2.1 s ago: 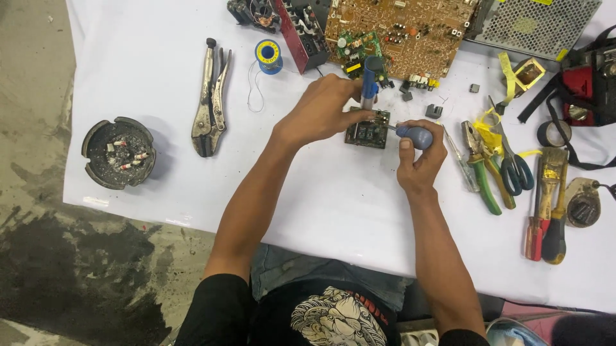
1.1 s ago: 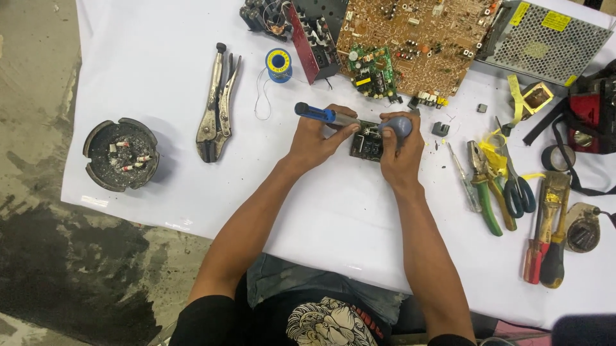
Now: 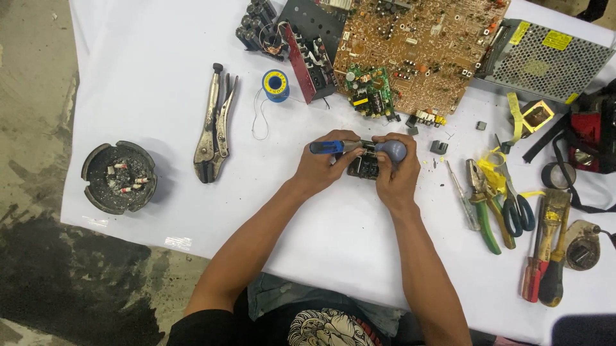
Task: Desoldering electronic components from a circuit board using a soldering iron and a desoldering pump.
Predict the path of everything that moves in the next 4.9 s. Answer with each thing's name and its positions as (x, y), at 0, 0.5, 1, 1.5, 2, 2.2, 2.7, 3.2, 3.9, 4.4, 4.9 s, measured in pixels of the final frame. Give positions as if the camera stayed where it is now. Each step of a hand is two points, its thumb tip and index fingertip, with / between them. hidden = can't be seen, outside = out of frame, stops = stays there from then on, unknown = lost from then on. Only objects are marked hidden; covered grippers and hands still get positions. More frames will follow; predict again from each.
small dark green circuit board: (365, 162) (367, 163) (366, 162) (364, 163) (365, 161) (365, 163) (364, 163) (361, 164) (373, 171) (373, 166) (376, 167)
blue and silver desoldering pump: (340, 147) (337, 144) (336, 145) (337, 146) (330, 138) (332, 137) (332, 138) (334, 143) (338, 164) (346, 167) (351, 162)
stubby blue screwdriver: (392, 150) (396, 150) (395, 150) (390, 149) (395, 153) (394, 154) (395, 151) (387, 150) (420, 179) (396, 165) (403, 166)
left hand: (359, 147)/(359, 139) (360, 150)/(360, 142) (359, 148)/(357, 139) (359, 149)/(357, 138) (356, 145)/(354, 138) (354, 144)/(351, 137) (354, 145)/(351, 137) (355, 145)/(353, 136) (362, 167)/(361, 158) (368, 168)/(365, 159) (370, 167)/(367, 156)
right hand: (380, 151)/(388, 141) (385, 153)/(391, 141) (382, 150)/(391, 140) (376, 153)/(387, 141) (383, 158)/(392, 143) (382, 159)/(388, 143) (382, 154)/(390, 140) (372, 152)/(384, 139) (408, 185)/(420, 164) (380, 171)/(396, 152) (389, 171)/(400, 152)

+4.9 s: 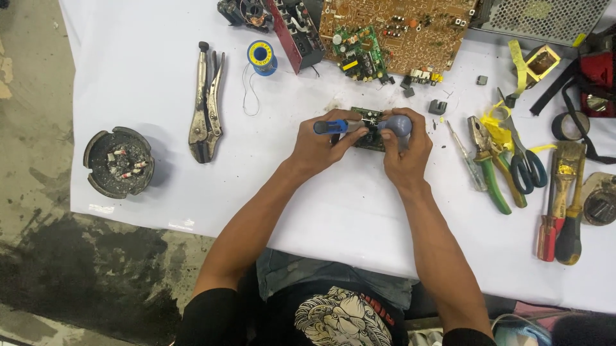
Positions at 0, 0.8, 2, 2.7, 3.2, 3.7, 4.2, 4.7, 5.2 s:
blue and silver desoldering pump: (343, 126) (342, 122) (359, 148) (352, 146) (354, 147) (353, 149) (356, 154) stops
stubby blue screwdriver: (397, 125) (402, 126) (410, 128) stops
left hand: (363, 129)/(358, 118) (362, 128)/(357, 118) (374, 151)/(375, 140) (373, 151)/(375, 136) (373, 151)/(376, 138) (376, 151)/(378, 137) (377, 152)/(378, 142) stops
right hand: (382, 131)/(394, 112) (387, 130)/(400, 113) (397, 130)/(405, 117) (402, 128)/(409, 118) (396, 129)/(407, 119) (395, 131)/(408, 119) (401, 129)/(414, 119) stops

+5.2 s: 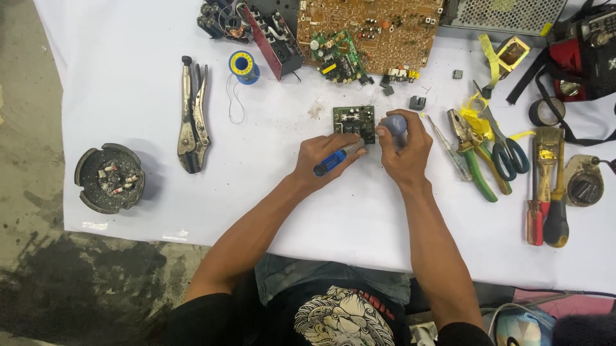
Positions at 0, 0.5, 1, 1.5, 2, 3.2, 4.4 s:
blue and silver desoldering pump: (342, 155) (321, 138) (334, 138) (338, 134) (339, 125) (356, 100) (332, 107)
stubby blue screwdriver: (395, 125) (394, 121) (396, 118) (400, 120) (391, 120) (384, 121) (375, 122)
left hand: (362, 151)/(359, 141) (346, 131)/(343, 121) (363, 134)/(359, 121) (364, 130)/(357, 120) (364, 125)/(358, 114) (367, 115)/(355, 110) (347, 125)/(339, 117)
right hand: (380, 126)/(392, 116) (382, 123)/(392, 110) (386, 118)/(395, 107) (387, 122)/(399, 108) (378, 122)/(389, 109) (373, 124)/(386, 110) (362, 126)/(374, 110)

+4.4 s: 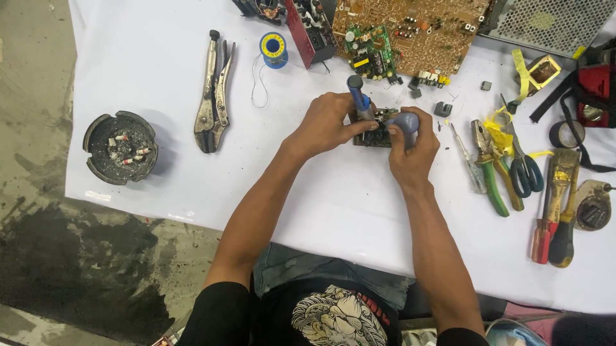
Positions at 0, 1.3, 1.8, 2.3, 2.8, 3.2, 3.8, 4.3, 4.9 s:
blue and silver desoldering pump: (362, 102) (369, 113) (371, 110) (364, 109) (346, 98) (335, 103) (346, 107) (346, 108) (342, 104)
stubby blue screwdriver: (404, 123) (406, 123) (409, 124) (407, 123) (408, 140) (389, 146) (382, 140) (383, 138) (407, 135)
left hand: (375, 123)/(368, 113) (376, 125)/(374, 116) (379, 125)/(371, 115) (377, 124)/(371, 114) (363, 121)/(356, 113) (356, 125)/(355, 111) (359, 130)/(356, 120) (359, 129)/(357, 118) (358, 127)/(349, 120)
right hand: (391, 125)/(404, 110) (392, 125)/(408, 110) (395, 126)/(409, 112) (392, 125)/(408, 111) (392, 146)/(407, 128) (371, 153)/(388, 133) (364, 145)/(380, 127) (365, 140)/(381, 125) (392, 139)/(404, 123)

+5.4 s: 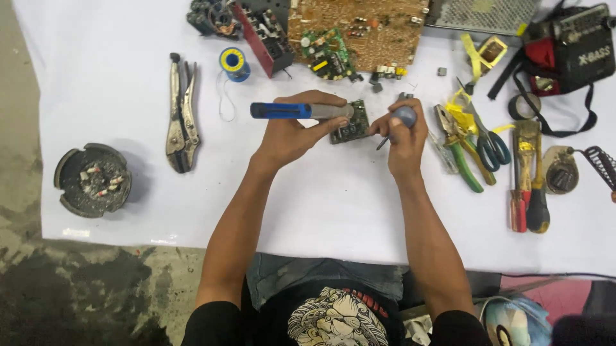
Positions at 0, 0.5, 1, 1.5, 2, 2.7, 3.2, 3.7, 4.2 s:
blue and silver desoldering pump: (306, 111) (385, 165) (260, 143) (208, 133) stops
stubby blue screwdriver: (402, 119) (414, 177) (388, 156) (368, 140) (421, 151) (427, 141) (424, 137) stops
clear-handled tester screwdriver: (442, 150) (442, 150) (442, 150) (442, 150) (442, 150) (446, 157) (448, 161) (464, 148) (387, 98)
left hand: (346, 121)/(346, 102) (381, 132)/(382, 130) (209, 150)/(186, 136) (350, 156)/(336, 125) (348, 144)/(333, 104) (361, 143)/(345, 107) (362, 143)/(345, 107) (367, 142)/(341, 107) (366, 137)/(337, 102)
right hand: (393, 118)/(391, 111) (374, 174)/(380, 156) (270, 167)/(256, 163) (345, 149)/(350, 125) (411, 161)/(428, 151) (419, 156)/(431, 139) (448, 173)/(457, 166) (469, 167)/(480, 160) (362, 133)/(370, 113)

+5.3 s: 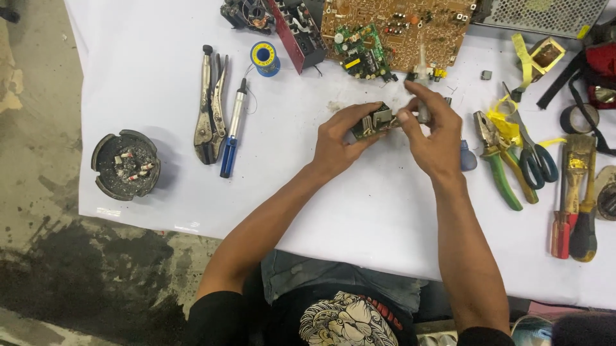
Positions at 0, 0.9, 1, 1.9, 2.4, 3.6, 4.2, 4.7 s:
small dark green circuit board: (375, 122) (369, 121) (370, 121) (372, 126) (373, 127) (379, 131) (393, 141) (393, 140)
clear-handled tester screwdriver: (423, 88) (427, 149) (425, 148) (424, 151) (425, 150) (461, 150) (480, 166) (479, 163)
left hand: (385, 134)/(380, 103) (383, 133)/(375, 100) (381, 132)/(373, 105) (382, 135)/(377, 114) (383, 137)/(378, 116) (387, 143)/(385, 120) (398, 151)/(400, 138) (398, 159)/(399, 136)
right hand: (402, 111)/(408, 84) (449, 167)/(438, 148) (448, 166)/(438, 147) (446, 166)/(436, 149) (446, 162)/(436, 146) (459, 167)/(466, 162) (478, 185)/(482, 172) (549, 231)/(576, 227)

